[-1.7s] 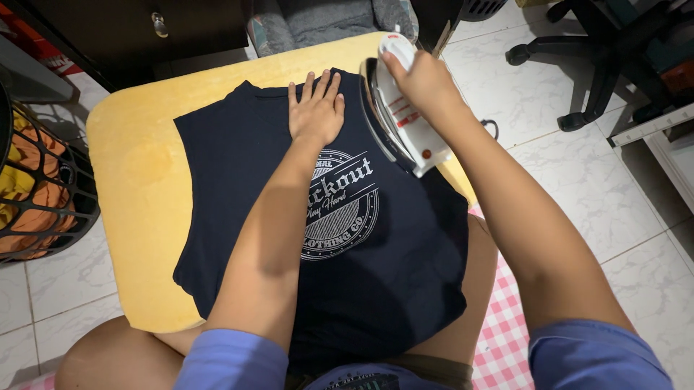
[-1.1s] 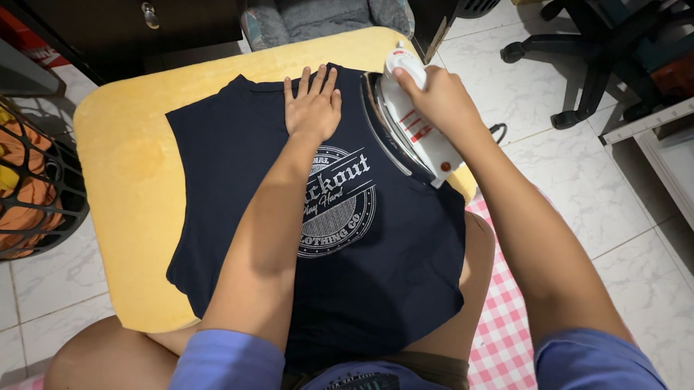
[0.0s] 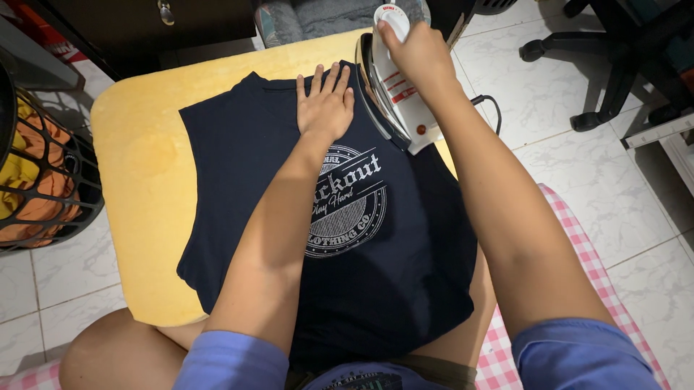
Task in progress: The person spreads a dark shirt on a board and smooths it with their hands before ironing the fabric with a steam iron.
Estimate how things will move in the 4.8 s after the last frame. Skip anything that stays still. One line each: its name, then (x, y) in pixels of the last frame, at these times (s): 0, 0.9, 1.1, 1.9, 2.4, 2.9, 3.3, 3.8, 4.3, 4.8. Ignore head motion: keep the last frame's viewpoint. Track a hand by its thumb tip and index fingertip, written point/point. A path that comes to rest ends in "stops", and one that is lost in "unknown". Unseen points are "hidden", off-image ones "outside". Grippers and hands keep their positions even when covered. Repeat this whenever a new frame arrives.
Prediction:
right hand: (381, 25)/(406, 48) (379, 17)/(405, 32) (385, 38)/(412, 61) (373, 21)/(401, 42) (400, 58)/(428, 80) (401, 80)/(430, 98) (381, 87)/(413, 90) (347, 72)/(379, 76) (352, 72)/(382, 76) (365, 99)/(388, 97)

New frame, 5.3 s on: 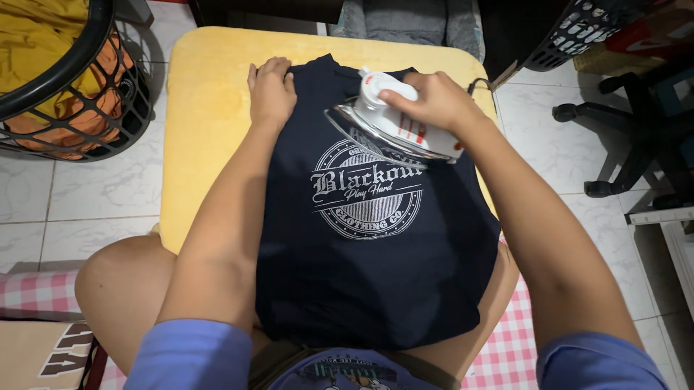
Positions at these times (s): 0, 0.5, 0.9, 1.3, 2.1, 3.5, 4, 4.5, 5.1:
left hand: (289, 76)/(289, 65) (277, 83)/(287, 64) (268, 91)/(252, 88) (271, 91)/(258, 93) (269, 85)/(257, 87) (248, 168)/(234, 183) (248, 165)/(234, 181) (251, 165)/(235, 177) (259, 170)/(243, 185)
right hand: (383, 98)/(407, 102) (409, 87)/(430, 100) (428, 111)/(447, 115) (375, 109)/(399, 117) (412, 113)/(434, 119) (292, 122)/(332, 128) (384, 122)/(411, 124) (404, 126)/(430, 134) (315, 82)/(347, 98)

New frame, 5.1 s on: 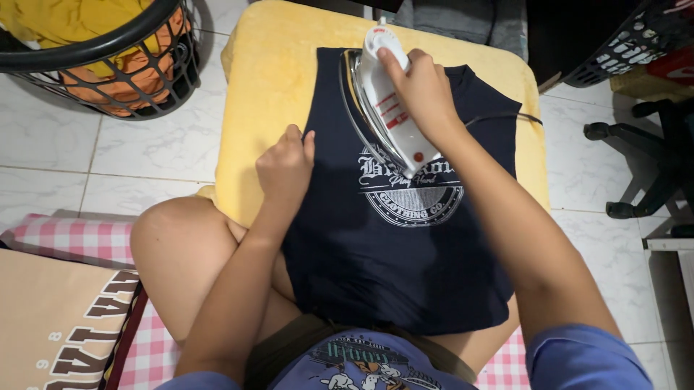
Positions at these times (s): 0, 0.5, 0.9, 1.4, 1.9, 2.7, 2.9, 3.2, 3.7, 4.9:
left hand: (311, 131)/(294, 142) (314, 135)/(296, 147) (315, 129)/(299, 141) (337, 51)/(325, 41) (325, 51)/(318, 49) (326, 46)/(321, 46) stops
right hand: (380, 53)/(403, 76) (372, 4)/(391, 25) (383, 36)/(402, 61) (391, 33)/(406, 57) (373, 12)/(388, 33) (386, 20)/(402, 43) (379, 0)/(395, 23) (387, 10)/(402, 33) (404, 34)/(417, 58) (409, 30)/(422, 55)

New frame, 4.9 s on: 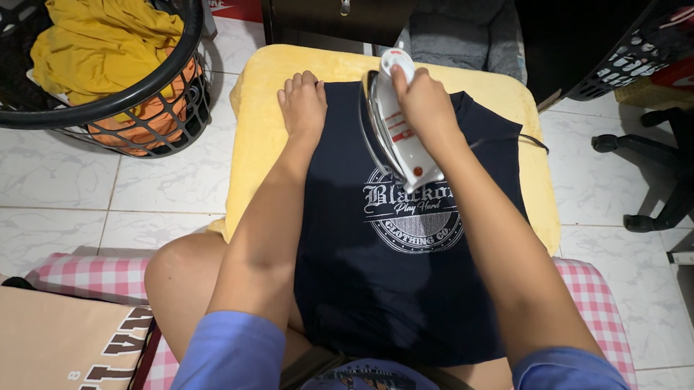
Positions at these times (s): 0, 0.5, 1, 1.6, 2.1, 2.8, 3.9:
left hand: (320, 83)/(314, 84) (320, 83)/(314, 84) (319, 84)/(314, 85) (305, 96)/(305, 93) (303, 197)/(287, 201) (287, 207)/(274, 217) (276, 202)/(269, 203)
right hand: (397, 67)/(414, 86) (386, 51)/(404, 65) (399, 86)/(415, 113) (346, 36)/(367, 56) (358, 68)/(378, 81) (344, 37)/(363, 52) (319, 123)/(345, 125)

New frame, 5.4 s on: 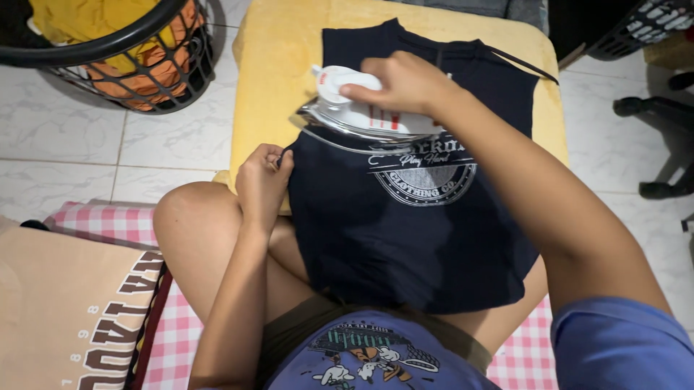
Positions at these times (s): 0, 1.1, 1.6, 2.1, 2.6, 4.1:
left hand: (289, 153)/(282, 155) (287, 154)/(280, 157) (286, 152)/(278, 155) (287, 154)/(279, 156) (295, 175)/(278, 178) (287, 155)/(278, 150)
right hand: (348, 94)/(370, 87) (471, 95)/(491, 97) (376, 91)/(399, 88) (358, 90)/(384, 91) (405, 103)/(427, 104) (380, 117)/(403, 112)

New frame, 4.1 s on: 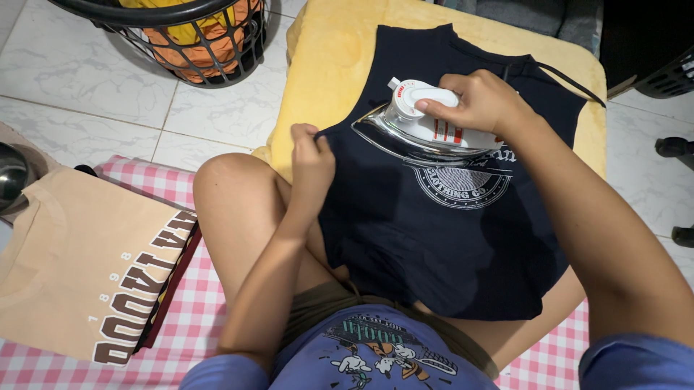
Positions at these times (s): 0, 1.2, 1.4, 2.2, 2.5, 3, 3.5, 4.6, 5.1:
left hand: (321, 135)/(313, 129) (311, 145)/(313, 139) stops
right hand: (422, 106)/(443, 104) (365, 89)/(392, 89) (417, 93)/(444, 97) (357, 88)/(386, 90) (339, 82)/(372, 85) (424, 89)/(447, 92) (389, 93)/(415, 92) (447, 70)/(472, 81) (431, 4)/(456, 33)

